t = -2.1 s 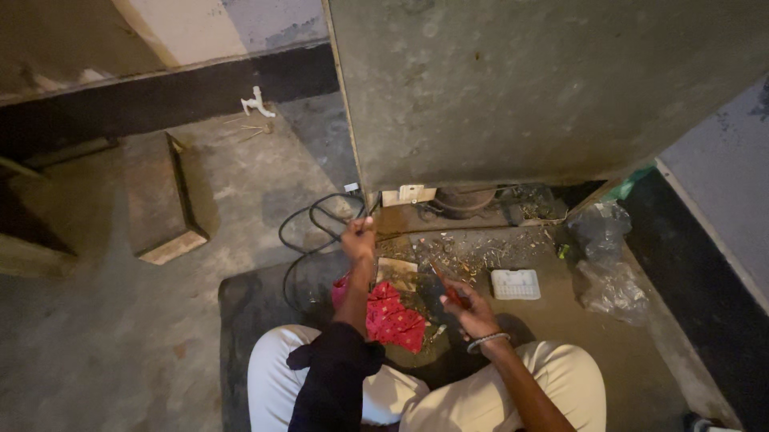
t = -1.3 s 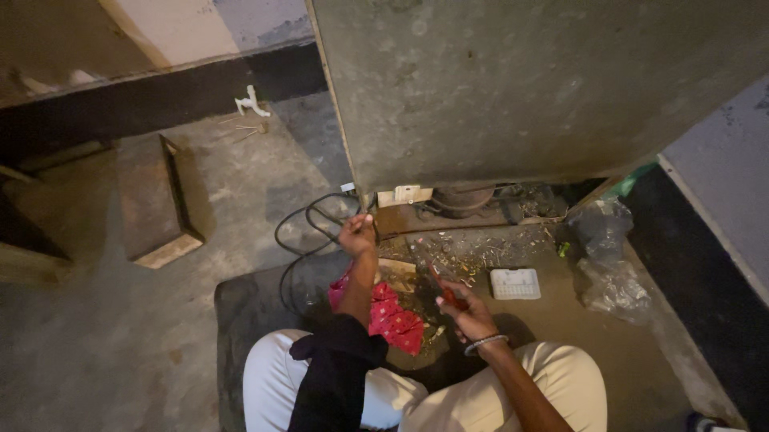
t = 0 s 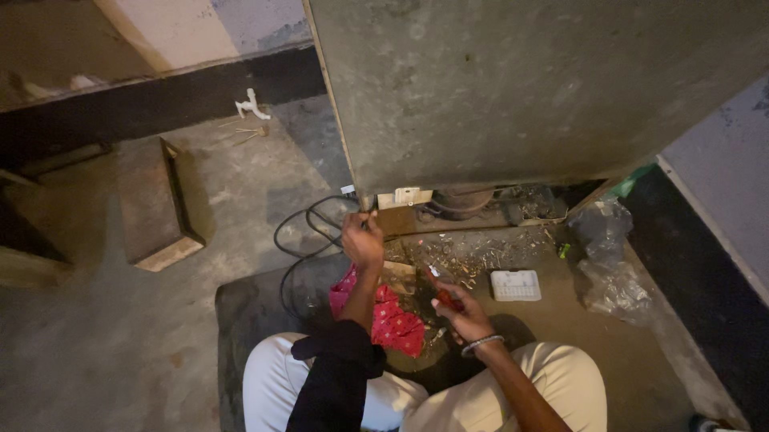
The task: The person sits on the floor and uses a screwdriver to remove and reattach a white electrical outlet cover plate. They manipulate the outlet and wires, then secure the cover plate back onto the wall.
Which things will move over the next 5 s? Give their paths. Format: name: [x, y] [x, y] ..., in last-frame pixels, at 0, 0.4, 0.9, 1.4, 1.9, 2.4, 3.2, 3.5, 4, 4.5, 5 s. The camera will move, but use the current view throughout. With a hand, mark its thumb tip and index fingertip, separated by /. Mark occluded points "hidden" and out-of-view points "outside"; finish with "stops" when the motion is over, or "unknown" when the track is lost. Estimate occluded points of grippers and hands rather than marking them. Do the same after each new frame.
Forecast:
red-handled screwdriver: [437, 286] [434, 286] [433, 286] [433, 288] [434, 285] [432, 288] [404, 263] stops
left hand: [370, 215]/[364, 218] [368, 215]/[365, 221] [367, 215]/[363, 217] [368, 214]/[364, 218] [368, 215]/[365, 218] [368, 216]/[364, 220] [366, 229]/[365, 217] [367, 232]/[364, 216] [373, 241]/[363, 214] [376, 241]/[361, 215] [381, 243]/[360, 217]
right hand: [435, 305]/[437, 285] [433, 305]/[437, 287] [433, 308]/[436, 288] [434, 308]/[436, 288] [433, 307]/[436, 287] [431, 310]/[434, 287] [410, 284]/[413, 265] [409, 286]/[409, 269] stops

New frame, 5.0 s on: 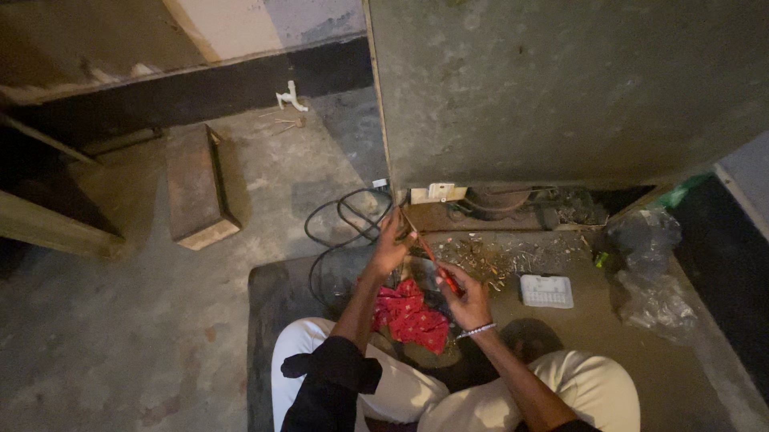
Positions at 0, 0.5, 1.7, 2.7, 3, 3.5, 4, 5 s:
left hand: [414, 236]/[394, 210] [414, 233]/[396, 206] [414, 233]/[396, 205] [412, 235]/[395, 209] [411, 235]/[397, 210] [412, 237]/[408, 228] [418, 237]/[411, 224] [418, 238]/[416, 228]

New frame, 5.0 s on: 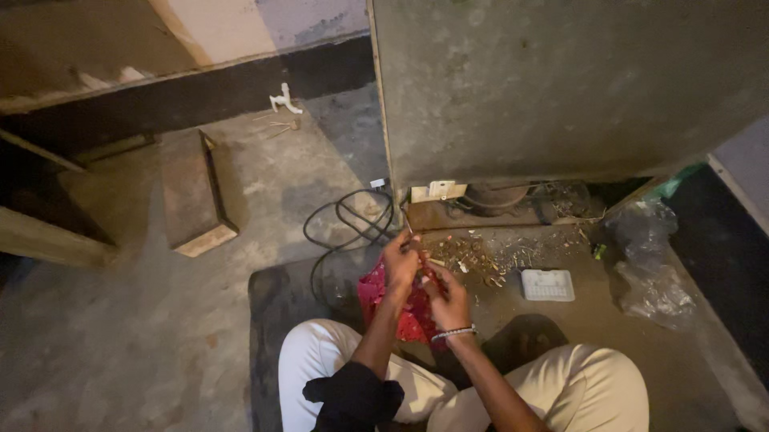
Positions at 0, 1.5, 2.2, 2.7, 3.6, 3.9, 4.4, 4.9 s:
red-handled screwdriver: [422, 257] [420, 256] [421, 256] [422, 256] [425, 251] [443, 276] [450, 297] [441, 304]
left hand: [418, 238]/[416, 228] [417, 235]/[411, 222] [417, 234]/[412, 220] [417, 235]/[418, 229] [418, 227]/[419, 222] [428, 251]/[420, 240] [441, 311]/[432, 290] [429, 322]/[425, 304]
right hand: [427, 280]/[428, 265] [425, 280]/[428, 264] [424, 278]/[426, 263] [423, 275]/[424, 263] [426, 269]/[427, 255] [447, 293]/[450, 274] [457, 319]/[457, 296] [454, 325]/[449, 308]

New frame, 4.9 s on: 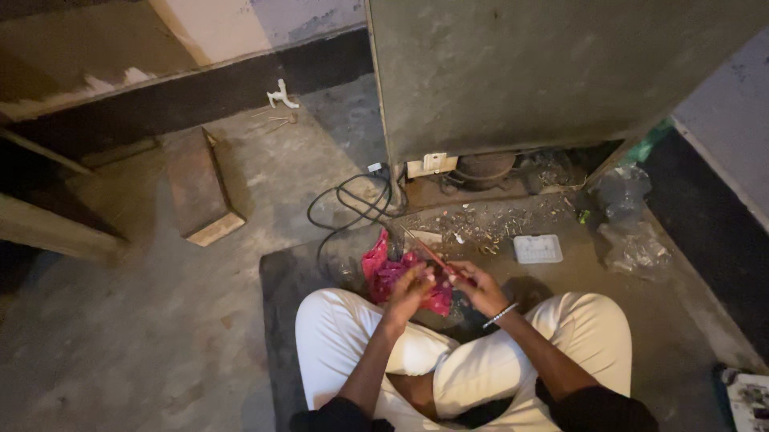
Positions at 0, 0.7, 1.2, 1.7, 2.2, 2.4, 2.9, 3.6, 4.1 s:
red-handled screwdriver: [440, 263] [434, 242] [430, 231] [425, 230] [424, 227] [423, 227] [415, 234] stops
left hand: [430, 281]/[426, 267] [427, 257]/[429, 240] [428, 248]/[426, 229] [420, 245]/[423, 230] [419, 244]/[422, 229] [417, 245]/[420, 231] [418, 269]/[418, 276] [427, 261]/[416, 258] [421, 257]/[412, 254]
right hand: [453, 280]/[447, 266] [437, 255]/[433, 256] [426, 245]/[432, 228] [427, 244]/[430, 226] [426, 242]/[427, 227] [425, 241]/[424, 227] [416, 242]/[408, 243] [421, 246]/[412, 248] [418, 248]/[410, 244]

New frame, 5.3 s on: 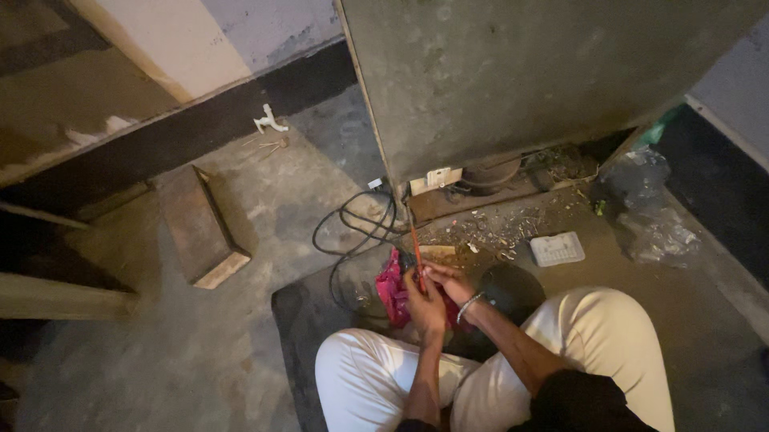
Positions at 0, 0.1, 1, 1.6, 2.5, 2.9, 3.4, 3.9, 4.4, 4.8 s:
red-handled screwdriver: [418, 256] [418, 255] [417, 259] [424, 252] [419, 251] [423, 250] [426, 256] [436, 265] [427, 257] [427, 256]
left hand: [427, 273]/[416, 266] [427, 272]/[416, 267] [429, 278]/[415, 279] [436, 272]/[426, 272] [429, 280]/[429, 277] [427, 278]/[443, 268] [432, 275]/[436, 275] [432, 279]/[428, 269] [439, 279]/[431, 264] [447, 280]/[435, 267]
right hand: [428, 271]/[419, 264] [428, 271]/[419, 264] [428, 270]/[419, 261] [431, 262]/[415, 265] [423, 264]/[416, 262] [422, 264]/[424, 259] [440, 276]/[450, 274] [452, 279]/[450, 299] [443, 277]/[439, 291] [443, 275]/[432, 286]

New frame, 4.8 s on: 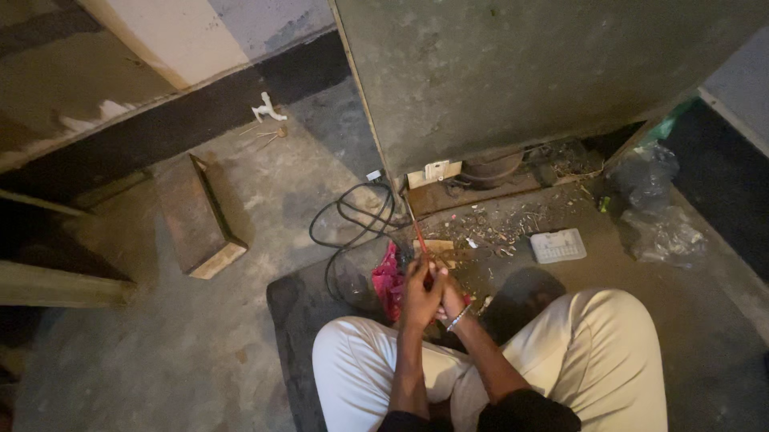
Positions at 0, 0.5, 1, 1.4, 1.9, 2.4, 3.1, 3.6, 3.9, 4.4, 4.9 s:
left hand: [442, 270]/[432, 257] [435, 268]/[427, 251] [437, 266]/[437, 258] [436, 276]/[423, 260] [428, 263]/[426, 250] [422, 248]/[430, 250] [423, 246]/[431, 246] [423, 244]/[430, 246] [428, 245]/[433, 248] [428, 245]/[439, 252] [429, 245]/[437, 242]
right hand: [439, 266]/[428, 276] [439, 263]/[434, 277] [439, 262]/[443, 282] [436, 266]/[424, 279] [436, 261]/[430, 279] [430, 257]/[434, 286] [426, 259]/[424, 258] [430, 256]/[430, 256] [443, 267]/[436, 279] stops

